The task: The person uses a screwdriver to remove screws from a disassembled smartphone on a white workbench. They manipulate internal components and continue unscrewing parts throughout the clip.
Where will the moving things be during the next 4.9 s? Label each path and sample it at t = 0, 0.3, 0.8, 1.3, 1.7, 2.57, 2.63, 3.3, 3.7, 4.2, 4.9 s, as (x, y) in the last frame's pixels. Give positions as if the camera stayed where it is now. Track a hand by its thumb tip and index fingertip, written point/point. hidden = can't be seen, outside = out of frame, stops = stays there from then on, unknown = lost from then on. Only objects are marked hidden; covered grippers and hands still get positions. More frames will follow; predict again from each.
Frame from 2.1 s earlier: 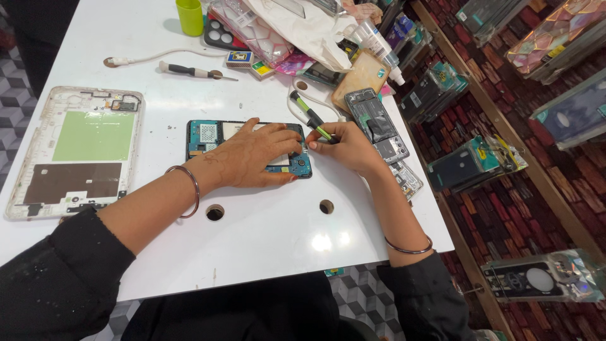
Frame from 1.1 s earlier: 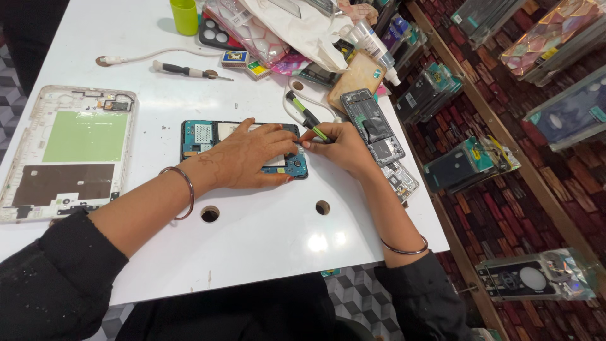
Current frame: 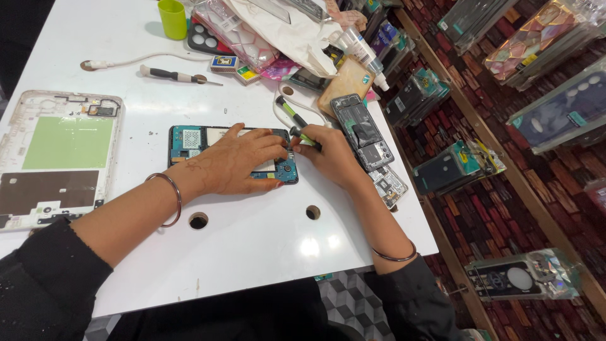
green and black screwdriver: (306, 139) (303, 142) (307, 141) (304, 145) (303, 149) (303, 153) (303, 153) (304, 155) (316, 138) (349, 119) (333, 120)
right hand: (296, 149)/(295, 142) (297, 150)/(296, 141) (297, 145)/(298, 137) (296, 150)/(306, 126) (300, 155)/(306, 128) (298, 159)/(305, 127) (298, 159)/(305, 127) (300, 159)/(304, 134) (304, 138)/(306, 133) (345, 108)/(328, 118) (322, 118)/(349, 110)

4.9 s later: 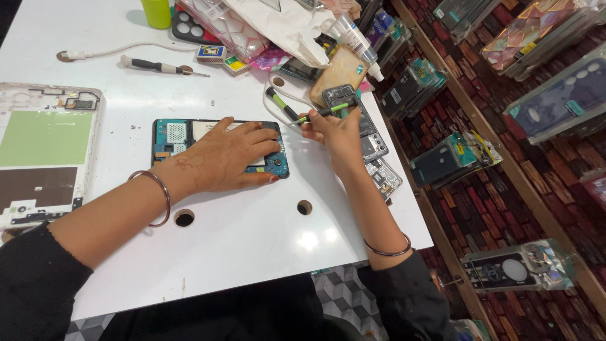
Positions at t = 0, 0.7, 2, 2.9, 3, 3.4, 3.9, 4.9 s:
green and black screwdriver: (325, 113) (312, 110) (299, 116) (299, 114) (301, 113) (298, 114) (301, 111) (303, 117)
right hand: (313, 110)/(341, 101) (299, 117)/(336, 76) (282, 129)/(313, 92) (296, 123)/(315, 93) (298, 122)/(317, 93) (296, 125)/(316, 93) (298, 121)/(318, 87) (295, 119)/(322, 98)

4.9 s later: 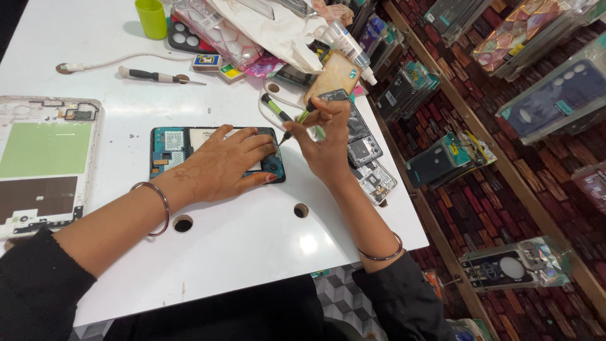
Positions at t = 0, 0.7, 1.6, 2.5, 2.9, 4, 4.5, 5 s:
green and black screwdriver: (298, 121) (298, 119) (299, 116) (300, 120) (298, 123) (305, 120) (307, 122) (298, 146)
left hand: (272, 180)/(271, 153) (276, 189)/(273, 151) (276, 189)/(272, 151) (143, 124)/(141, 114) (137, 146)/(138, 137) (227, 114)/(219, 117) (272, 175)/(263, 169) (277, 164)/(270, 166)
right hand: (291, 124)/(316, 102) (295, 122)/(314, 100) (295, 121)/(320, 90) (291, 122)/(322, 96) (288, 125)/(319, 98) (302, 114)/(332, 89) (289, 143)/(287, 124) (274, 161)/(271, 153)

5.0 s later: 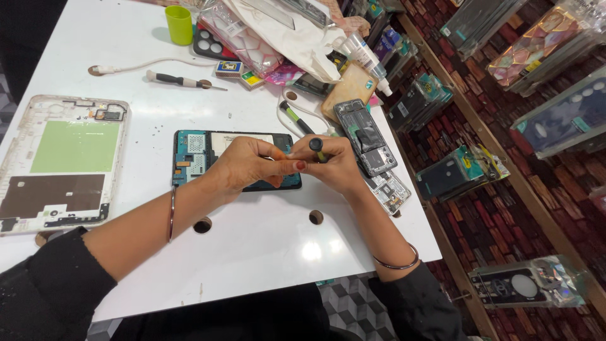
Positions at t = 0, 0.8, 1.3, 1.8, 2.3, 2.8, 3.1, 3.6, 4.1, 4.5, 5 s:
green and black screwdriver: (319, 152) (312, 152) (313, 148) (310, 152) (309, 152) (308, 156) (308, 155) (307, 154) (307, 153) (307, 153) (338, 134)
left hand: (299, 168)/(291, 170) (291, 154)/(286, 162) (283, 175)/(286, 164) (283, 177)/(281, 170) (283, 178)/(282, 171) (283, 178)/(281, 172) (284, 178)/(282, 172) (284, 179)/(282, 173) (283, 179)/(284, 169) (283, 179)/(284, 170) (278, 178)/(284, 168)
right hand: (295, 166)/(292, 157) (294, 157)/(292, 153) (301, 153)/(307, 148) (299, 160)/(305, 152) (301, 160)/(303, 154) (302, 162)/(299, 151) (303, 162)/(299, 150) (300, 162)/(297, 149) (301, 160)/(298, 149) (298, 159)/(299, 149) (323, 133)/(321, 134)

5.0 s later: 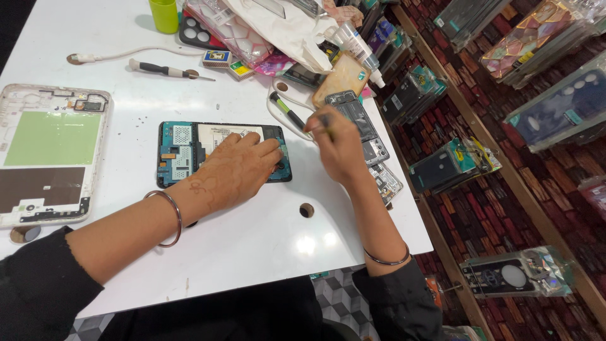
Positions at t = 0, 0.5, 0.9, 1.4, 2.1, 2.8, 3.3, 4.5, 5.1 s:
green and black screwdriver: (328, 128) (342, 111) (316, 115) (310, 117) (305, 123) (305, 133) (304, 132) (297, 131) (298, 135)
left hand: (267, 173)/(273, 163) (266, 173)/(277, 160) (267, 174)/(278, 160) (267, 174)/(276, 160) (269, 173)/(279, 159) (267, 175)/(278, 162) (267, 175)/(280, 160) (135, 137)/(136, 123) (142, 134)/(139, 125)
right hand: (313, 127)/(311, 128) (325, 109)/(341, 98) (303, 125)/(339, 77) (297, 127)/(328, 82) (289, 139)/(319, 89) (300, 139)/(323, 104) (295, 133)/(323, 105) (301, 134)/(315, 112) (301, 131)/(317, 111)

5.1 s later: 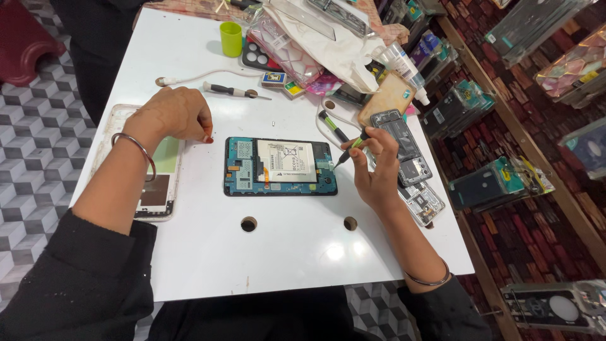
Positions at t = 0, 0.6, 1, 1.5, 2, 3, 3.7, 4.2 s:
green and black screwdriver: (349, 151) (350, 147) (354, 149) (374, 145) (321, 175) (327, 165) (309, 164) (307, 161)
opened smartphone with blue circuit board and white battery: (280, 167) (280, 167) (280, 167) (280, 167) (280, 171) (298, 174) stops
left hand: (205, 143)/(202, 135) (202, 105)/(202, 107) (231, 116)/(229, 120) (254, 125)/(236, 134) (254, 149)/(252, 143) (277, 183)/(299, 94) (256, 201)/(301, 121) (255, 197)/(293, 132)
right hand: (352, 147)/(369, 129) (344, 149)/(369, 129) (338, 154)/(376, 134) (357, 145)/(392, 131) (313, 180)/(309, 164) (317, 171)/(318, 149) (309, 171)/(301, 147) (309, 167)/(306, 140)

